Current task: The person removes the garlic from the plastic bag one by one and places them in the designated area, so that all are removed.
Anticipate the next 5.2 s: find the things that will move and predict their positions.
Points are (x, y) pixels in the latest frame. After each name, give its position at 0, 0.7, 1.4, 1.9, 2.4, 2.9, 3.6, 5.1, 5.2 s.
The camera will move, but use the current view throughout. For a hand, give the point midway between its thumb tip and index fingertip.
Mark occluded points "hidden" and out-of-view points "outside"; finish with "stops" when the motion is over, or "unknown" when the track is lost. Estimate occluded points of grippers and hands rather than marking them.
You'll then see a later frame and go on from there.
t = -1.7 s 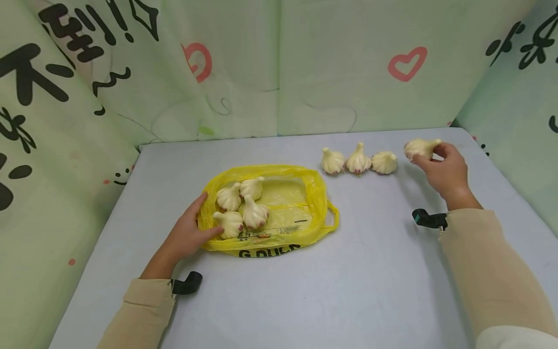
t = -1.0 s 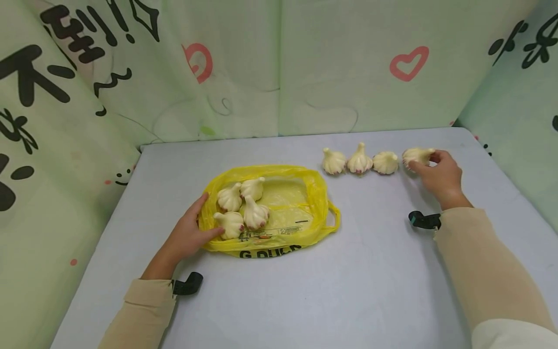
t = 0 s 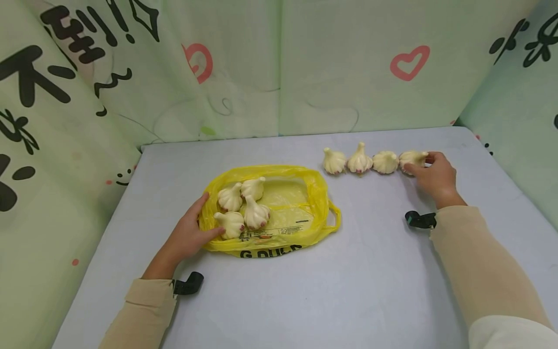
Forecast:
right hand: (422, 158) (422, 158) (429, 145) (386, 149) (340, 169) (310, 184) (286, 197) (266, 212) (268, 210)

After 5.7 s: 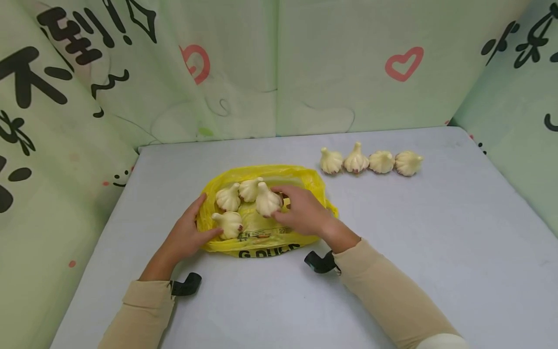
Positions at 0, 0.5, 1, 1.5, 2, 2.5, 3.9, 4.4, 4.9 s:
white garlic bulb: (268, 202) (294, 183) (323, 168) (339, 168) (340, 173) (339, 178) stops
right hand: (279, 200) (306, 183) (335, 170) (351, 169) (350, 173) (349, 177) (346, 179) (350, 175) (341, 171)

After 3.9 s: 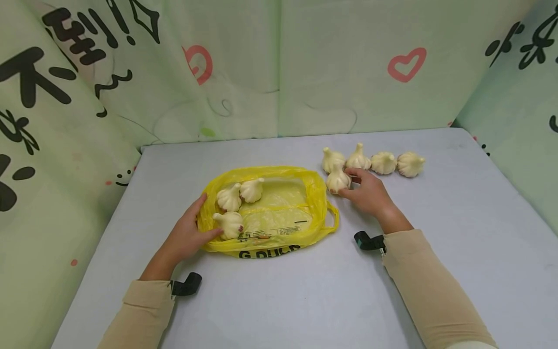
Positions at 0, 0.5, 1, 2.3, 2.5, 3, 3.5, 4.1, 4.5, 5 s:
right hand: (348, 180) (352, 176) (343, 171) (272, 194) (268, 193) (264, 194) (263, 197) (258, 196) (257, 197) (266, 193)

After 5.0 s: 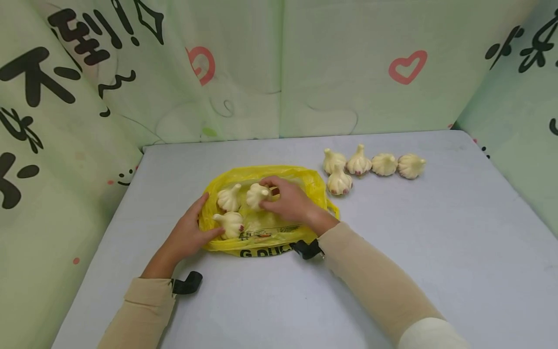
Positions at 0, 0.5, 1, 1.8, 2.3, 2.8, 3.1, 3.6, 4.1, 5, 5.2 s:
white garlic bulb: (257, 197) (281, 186) (323, 178) (363, 173) (368, 178) (368, 181) stops
right hand: (267, 194) (291, 183) (333, 174) (373, 169) (377, 173) (376, 176) (377, 177) (377, 182) (377, 181) (386, 172) (382, 166)

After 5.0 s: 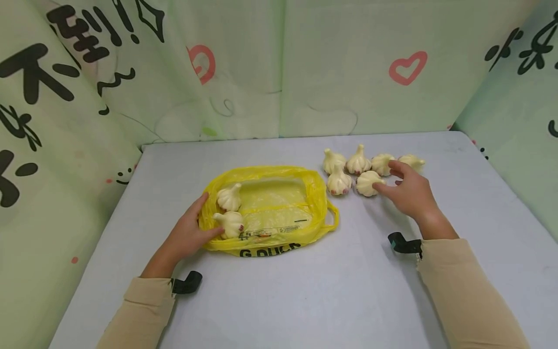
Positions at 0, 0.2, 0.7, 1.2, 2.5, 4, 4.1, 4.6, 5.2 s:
white garlic bulb: (230, 224) (230, 224) (230, 224) (230, 224) (230, 225) (239, 217) (243, 214) (260, 200) (282, 188)
right hand: (386, 172) (382, 166) (329, 173) (273, 196) (241, 219) (249, 216) (252, 213) (270, 200) (292, 187)

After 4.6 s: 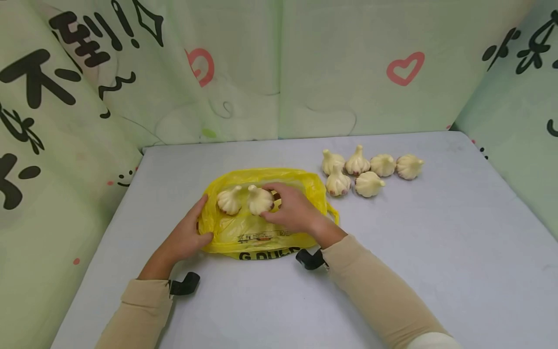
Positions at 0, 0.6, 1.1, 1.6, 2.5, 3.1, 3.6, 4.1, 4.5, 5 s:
white garlic bulb: (259, 201) (280, 188) (301, 179) (321, 164) (371, 157) (403, 163) (406, 175) (399, 182) (397, 183) (394, 181)
right hand: (268, 201) (290, 188) (310, 178) (331, 166) (381, 157) (410, 164) (414, 176) (406, 183) stops

